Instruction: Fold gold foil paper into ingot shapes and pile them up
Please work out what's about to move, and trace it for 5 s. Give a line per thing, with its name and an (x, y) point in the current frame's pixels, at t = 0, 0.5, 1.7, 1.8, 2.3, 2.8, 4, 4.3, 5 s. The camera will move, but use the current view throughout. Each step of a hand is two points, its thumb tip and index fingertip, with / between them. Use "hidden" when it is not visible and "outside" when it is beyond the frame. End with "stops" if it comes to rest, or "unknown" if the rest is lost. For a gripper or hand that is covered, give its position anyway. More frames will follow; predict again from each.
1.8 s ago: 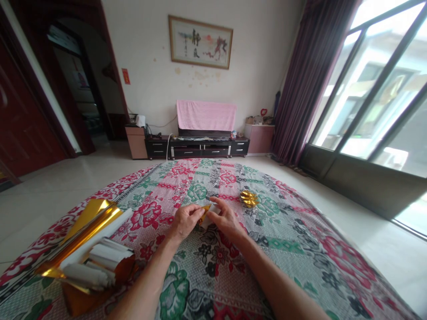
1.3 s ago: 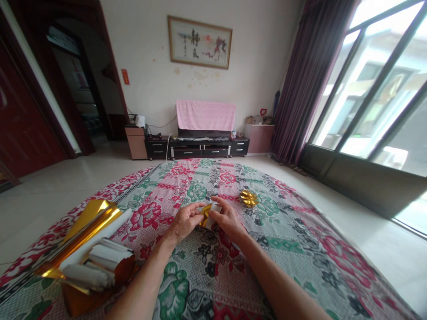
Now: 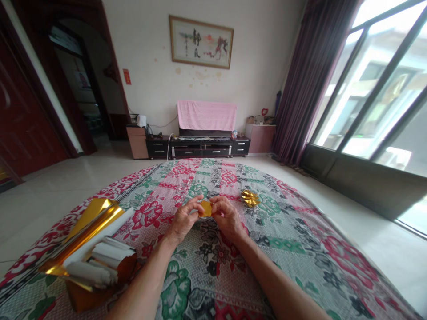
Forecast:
small gold foil paper with white backing: (206, 209) (206, 209) (207, 212) (207, 212) (207, 215) (209, 221) stops
left hand: (201, 214)/(203, 214) (201, 215)/(203, 214) (204, 210)/(204, 206) (204, 209)/(204, 206) (205, 211)/(207, 206) (207, 212)/(207, 203) (203, 221)/(208, 201) (202, 218)/(209, 203) (206, 209)/(212, 207)
right hand: (214, 213)/(213, 215) (215, 213)/(214, 215) (216, 205)/(213, 202) (215, 206)/(213, 202) (211, 210)/(210, 204) (211, 209)/(207, 213) (212, 212)/(209, 211) stops

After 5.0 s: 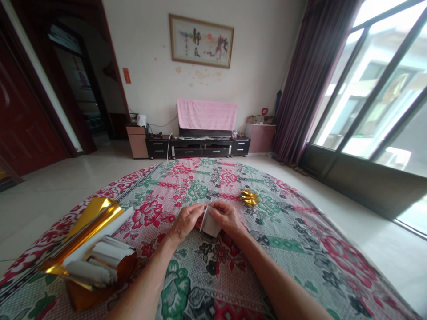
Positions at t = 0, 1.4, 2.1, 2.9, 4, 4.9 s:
small gold foil paper with white backing: (209, 222) (208, 214) (209, 227) (202, 211) (204, 215) (207, 215)
left hand: (205, 208)/(211, 206) (204, 210)/(209, 206) (208, 215)/(209, 207) (204, 209)/(205, 208) (201, 207)/(205, 212) (203, 206)/(202, 216)

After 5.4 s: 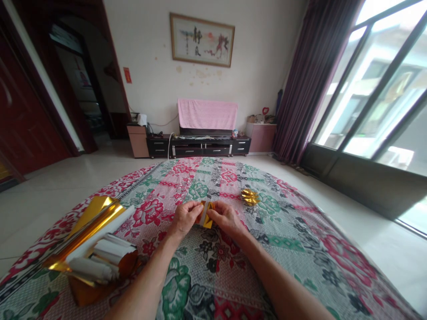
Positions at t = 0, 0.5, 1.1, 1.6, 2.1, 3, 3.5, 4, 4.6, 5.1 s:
left hand: (203, 206)/(204, 208) (204, 208)/(206, 205) (203, 212)/(203, 201) (203, 213)/(205, 208) (202, 216)/(208, 209) (203, 217)/(208, 219) (202, 219)/(207, 221) (207, 224)/(208, 222) stops
right hand: (208, 211)/(207, 211) (211, 211)/(210, 206) (212, 211)/(211, 205) (213, 211)/(211, 205) (213, 215)/(210, 209) (215, 228)/(209, 228) (211, 223)/(209, 225) (212, 223)/(209, 222) (218, 218)/(212, 217) (214, 218)/(208, 222)

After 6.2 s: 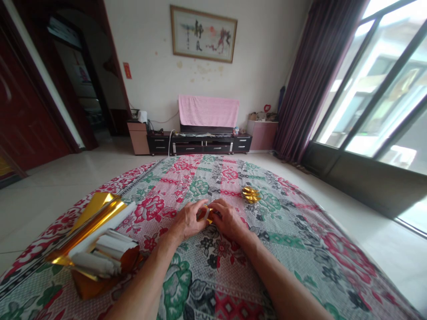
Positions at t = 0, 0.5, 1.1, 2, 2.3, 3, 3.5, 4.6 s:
left hand: (207, 220)/(208, 201) (206, 220)/(209, 201) (207, 219)/(208, 200) (199, 213)/(205, 212) (200, 213)/(206, 212) (200, 213)/(204, 211) (198, 218)/(201, 216) (193, 222)/(201, 221)
right hand: (214, 214)/(206, 209) (216, 211)/(210, 211) (212, 217)/(202, 213) (211, 218)/(205, 218) (213, 218)/(208, 210) (209, 214)/(206, 217) (205, 215)/(208, 216) (211, 218)/(208, 217)

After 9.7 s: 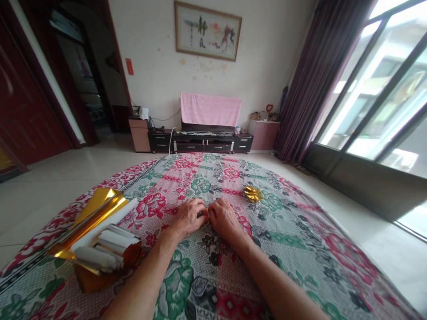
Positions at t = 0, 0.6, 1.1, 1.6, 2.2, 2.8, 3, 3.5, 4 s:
left hand: (206, 218)/(207, 217) (205, 217)/(204, 213) (207, 217)/(206, 216) (206, 218)/(206, 216) (200, 213)/(205, 212) (198, 212)/(204, 209) (197, 212)/(202, 210) (201, 213)/(202, 214) (204, 210)/(206, 212)

